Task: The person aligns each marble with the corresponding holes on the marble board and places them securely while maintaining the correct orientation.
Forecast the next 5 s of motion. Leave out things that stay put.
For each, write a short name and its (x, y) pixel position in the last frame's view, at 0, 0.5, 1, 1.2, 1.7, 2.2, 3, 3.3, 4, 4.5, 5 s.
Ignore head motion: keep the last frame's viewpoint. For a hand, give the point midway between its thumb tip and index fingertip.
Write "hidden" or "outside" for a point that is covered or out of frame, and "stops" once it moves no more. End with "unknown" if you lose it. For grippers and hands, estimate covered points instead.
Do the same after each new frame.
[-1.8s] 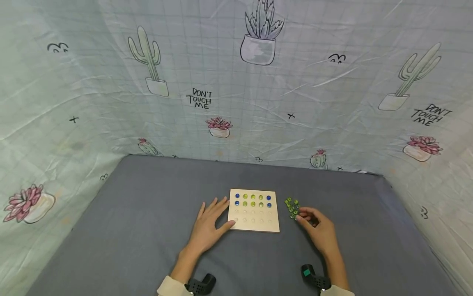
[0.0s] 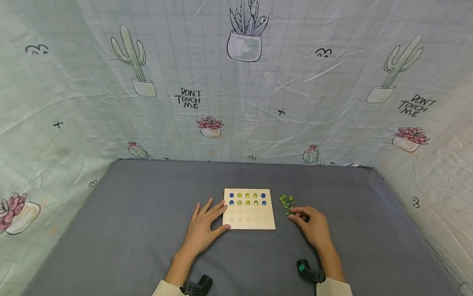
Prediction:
green glass marble: (291, 215) (292, 214) (287, 210) (282, 207) (266, 200) (252, 197) (230, 207) stops
right hand: (289, 215) (291, 212) (286, 211) (280, 209) (264, 201) (249, 199) (227, 208) stops

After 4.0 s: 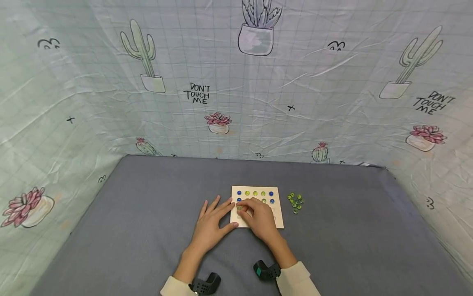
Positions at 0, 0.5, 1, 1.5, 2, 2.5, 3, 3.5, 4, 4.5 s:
right hand: (236, 209) (236, 208) (236, 207) (242, 204) (255, 201) (267, 198) (281, 197) (290, 202) (297, 204) (294, 208)

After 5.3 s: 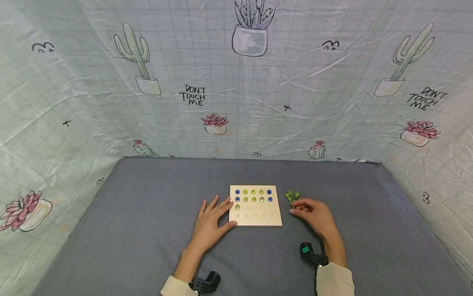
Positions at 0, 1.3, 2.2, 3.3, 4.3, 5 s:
green glass marble: (293, 207) (293, 206) (281, 200) (261, 198) (249, 204) (247, 205)
right hand: (291, 209) (291, 208) (280, 201) (259, 200) (245, 206) (244, 208)

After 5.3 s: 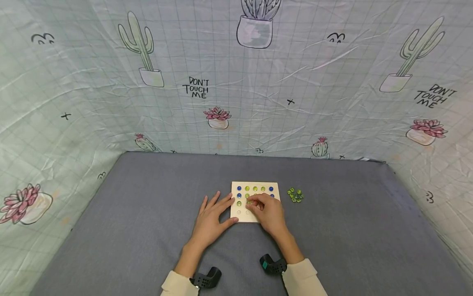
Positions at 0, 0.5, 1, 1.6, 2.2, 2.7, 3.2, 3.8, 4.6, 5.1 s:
right hand: (246, 204) (245, 203) (245, 203) (245, 204) (252, 199) (256, 198) (267, 194) (283, 193) (299, 198) (298, 200)

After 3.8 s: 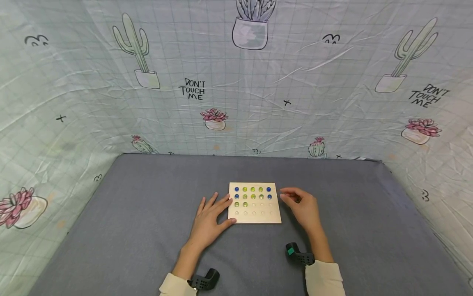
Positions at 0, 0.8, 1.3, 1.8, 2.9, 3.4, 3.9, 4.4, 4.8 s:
green glass marble: hidden hidden (297, 200) (296, 200) (296, 199) (293, 196) (284, 195) (274, 197) (269, 198)
right hand: (280, 193) (296, 198) (295, 200) (294, 201) (294, 201) (292, 197) (282, 196) (273, 199) (268, 200)

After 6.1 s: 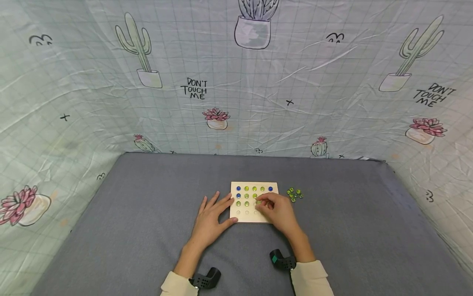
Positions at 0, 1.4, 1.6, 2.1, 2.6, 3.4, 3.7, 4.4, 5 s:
right hand: (255, 205) (254, 205) (254, 205) (258, 203) (275, 197) (295, 197) (293, 200) stops

